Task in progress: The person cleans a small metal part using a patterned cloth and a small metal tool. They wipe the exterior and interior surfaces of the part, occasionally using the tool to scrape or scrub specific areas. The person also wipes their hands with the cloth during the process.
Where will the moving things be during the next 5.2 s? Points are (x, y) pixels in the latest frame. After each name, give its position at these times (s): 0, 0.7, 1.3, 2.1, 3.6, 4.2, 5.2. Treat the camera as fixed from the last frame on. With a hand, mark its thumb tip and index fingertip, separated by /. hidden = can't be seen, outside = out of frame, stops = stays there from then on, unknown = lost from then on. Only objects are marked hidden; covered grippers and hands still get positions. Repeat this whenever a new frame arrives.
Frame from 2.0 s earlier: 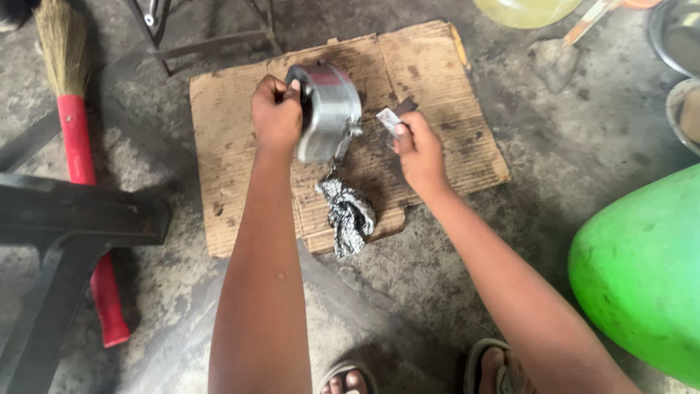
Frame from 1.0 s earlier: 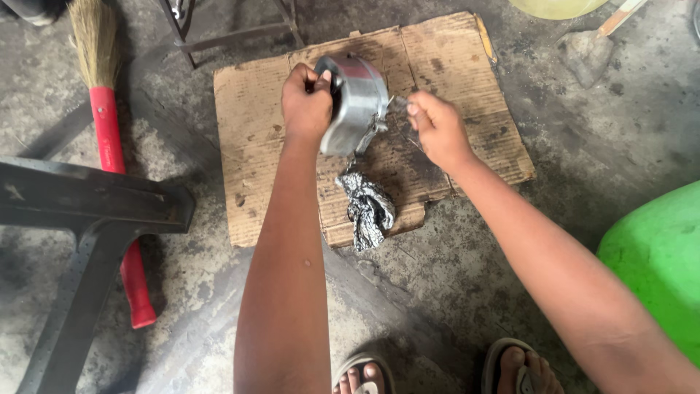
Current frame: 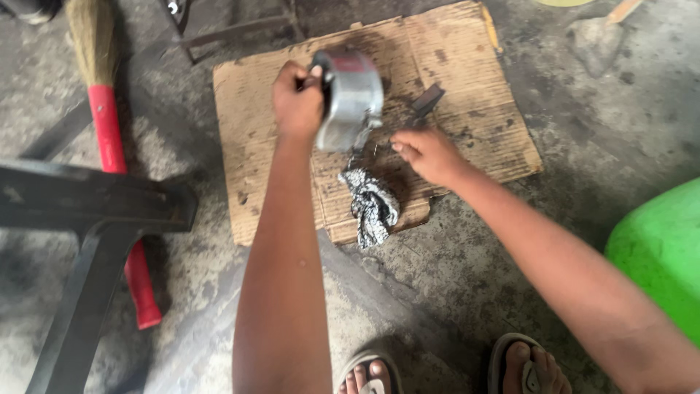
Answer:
small flat metal scraper: (392, 147) (383, 165) (371, 147) (357, 140) (385, 135) hidden (417, 168)
left hand: (316, 71)/(309, 78) (318, 69)/(312, 83) (315, 73)/(311, 86) (299, 75)/(294, 91) (324, 70)/(320, 81) (310, 73)/(305, 90) (310, 85)/(305, 101)
right hand: (399, 151)/(397, 154) (398, 175)/(385, 165) (384, 151)/(383, 150) (380, 141)/(372, 143) (394, 147)/(396, 140) (401, 184)/(403, 181) (418, 158)/(414, 160)

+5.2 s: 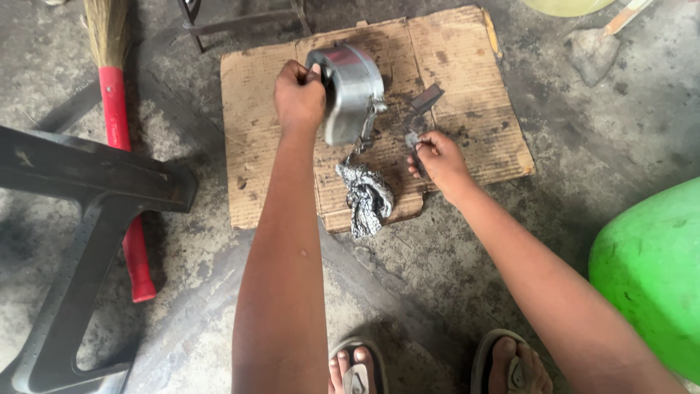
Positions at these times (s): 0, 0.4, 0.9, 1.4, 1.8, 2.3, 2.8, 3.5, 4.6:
gray metal cover: (350, 93) (348, 91) (323, 97) (338, 90) (368, 75) (386, 98) (367, 78) (324, 119) (286, 129)
black-and-white patterned cloth: (366, 199) (366, 199) (366, 199) (356, 207) (446, 130) (439, 133) (402, 157) (396, 146) (408, 93)
small flat metal scraper: (416, 153) (428, 129) (419, 143) (407, 160) stops
left hand: (315, 66)/(309, 82) (311, 83)/(309, 79) (303, 121)/(299, 129) (317, 90)/(311, 93) (348, 89)/(344, 70) (355, 131)/(360, 121) (322, 128)/(336, 109) (275, 147)/(281, 112) (408, 94)/(376, 45)
right hand: (417, 146)/(413, 148) (435, 121)/(433, 127) (413, 109)/(410, 111) (353, 207)/(359, 202) (463, 103)/(443, 89) (452, 63)/(436, 85) (392, 106)/(381, 102) (373, 123)/(367, 129) (432, 61)/(427, 31)

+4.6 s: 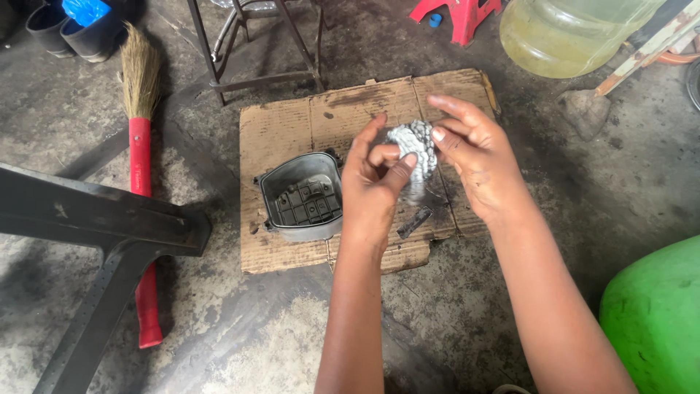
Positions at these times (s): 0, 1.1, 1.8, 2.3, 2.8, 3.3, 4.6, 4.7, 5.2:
gray metal cover: (303, 197) (303, 197) (303, 197) (304, 193) (354, 176) (379, 153) (411, 151) (416, 149) (419, 144)
black-and-white patterned cloth: (413, 155) (424, 165) (434, 172) (464, 156) (415, 165) (409, 156) (443, 175) (448, 182) (453, 178)
thin black cord: hidden hidden hidden (417, 243) (422, 251) (424, 246) (424, 247) (431, 248) (444, 244)
left hand: (413, 160)/(383, 116) (372, 143)/(347, 108) (427, 176)/(428, 162) (273, 201)/(276, 230) (362, 197)/(337, 190) (398, 191)/(380, 175) (439, 193)/(419, 175) (434, 195)/(413, 182) (414, 186)/(390, 166)
right hand: (435, 133)/(430, 105) (432, 169)/(427, 153) (429, 164)/(418, 132) (467, 136)/(474, 128) (409, 155)/(417, 135) (421, 167)/(411, 145) (422, 158)/(423, 153) (428, 144)/(436, 136) (443, 168)/(432, 158)

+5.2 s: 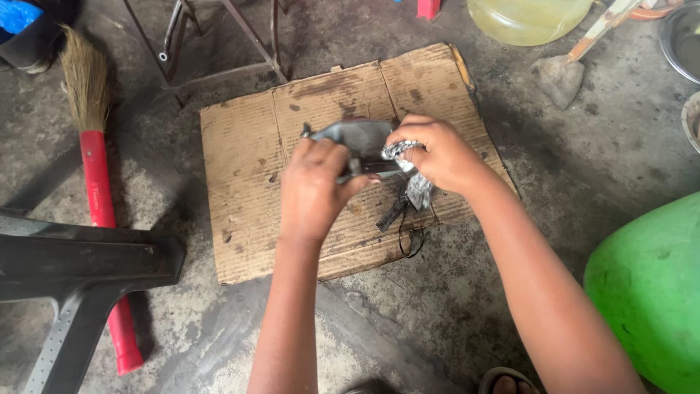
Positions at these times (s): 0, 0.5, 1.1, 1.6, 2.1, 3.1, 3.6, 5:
gray metal cover: (359, 149) (346, 135) (356, 125) (379, 133) (349, 128) (340, 135) (347, 143) (350, 146)
black-and-white patterned cloth: (411, 170) (366, 161) (411, 146) (406, 164) (369, 135) (379, 151) (372, 174) (493, 184)
thin black cord: (411, 238) (408, 243) (400, 202) (390, 203) (381, 204) (375, 206) hidden (445, 201)
left hand: (371, 184)/(343, 166) (338, 148)/(329, 128) (392, 137)/(375, 127) (366, 114)/(359, 107) (336, 110)/(331, 105) (341, 141)/(333, 128) (329, 149)/(326, 134) (311, 145)/(315, 136)
right hand: (401, 158)/(389, 149) (365, 158)/(360, 146) (419, 131)/(407, 115) (414, 163)/(401, 151) (366, 134)/(364, 115) (370, 152)/(371, 138) (368, 162)/(361, 145) (387, 240)/(382, 227)

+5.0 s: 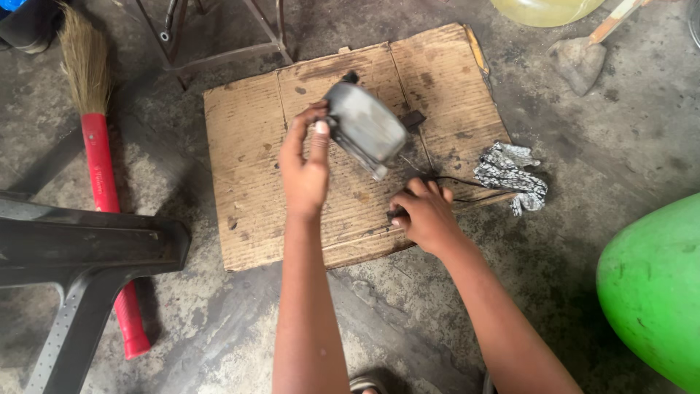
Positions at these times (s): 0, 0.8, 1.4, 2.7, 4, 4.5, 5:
gray metal cover: (364, 127) (330, 112) (326, 111) (311, 117) (384, 148) (411, 137) (412, 130)
black-and-white patterned cloth: (511, 175) (511, 175) (537, 161) (386, 319) stops
small flat metal scraper: (396, 213) hidden hidden hidden (411, 135) (429, 139) (420, 138)
thin black cord: (459, 188) (440, 180) (326, 250) stops
left hand: (324, 125)/(328, 115) (281, 113)/(287, 109) (275, 114)/(281, 108) (270, 128)/(270, 125) (363, 134)/(345, 101) (404, 122)/(384, 95) (399, 123)/(373, 93)
right hand: (396, 226)/(392, 212) (446, 202)/(449, 198) (559, 161)/(571, 151) (338, 141)/(324, 84) (405, 141)/(404, 109) (433, 146)/(433, 136) (418, 145)/(424, 142)

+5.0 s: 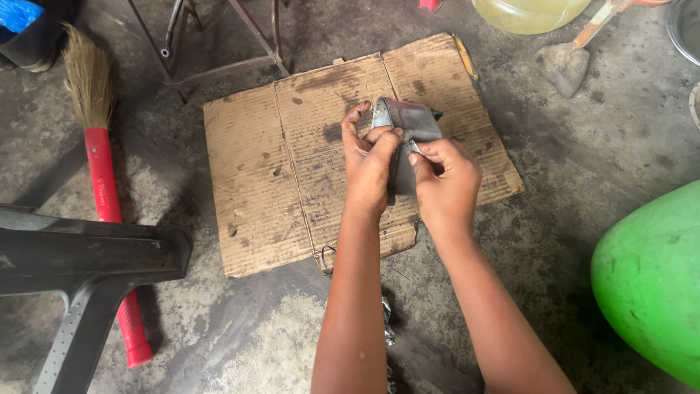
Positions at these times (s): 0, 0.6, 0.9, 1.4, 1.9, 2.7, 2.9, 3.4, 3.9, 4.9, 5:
small flat metal scraper: (415, 148) (404, 158) (407, 150) (402, 162) (402, 150) (418, 135) (417, 135) (405, 155) (401, 160) (402, 156) (422, 134)
left hand: (394, 133)/(368, 106) (386, 131)/(358, 106) (388, 130)/(360, 106) (384, 125)/(358, 105) (392, 122)/(372, 105) (406, 117)/(383, 101) (404, 116)/(380, 101) (396, 113)/(373, 103) (388, 106)/(367, 99) (377, 94)/(360, 93) (377, 93)/(359, 91)
right hand: (413, 154)/(418, 151) (411, 159)/(411, 156) (415, 152)/(415, 153) (408, 162)/(408, 161) (413, 151)/(408, 149) (425, 139)/(427, 137) (424, 139)/(424, 138) (412, 157)/(411, 150) (408, 162)/(405, 155) (407, 160)/(407, 154) (422, 143)/(424, 138)

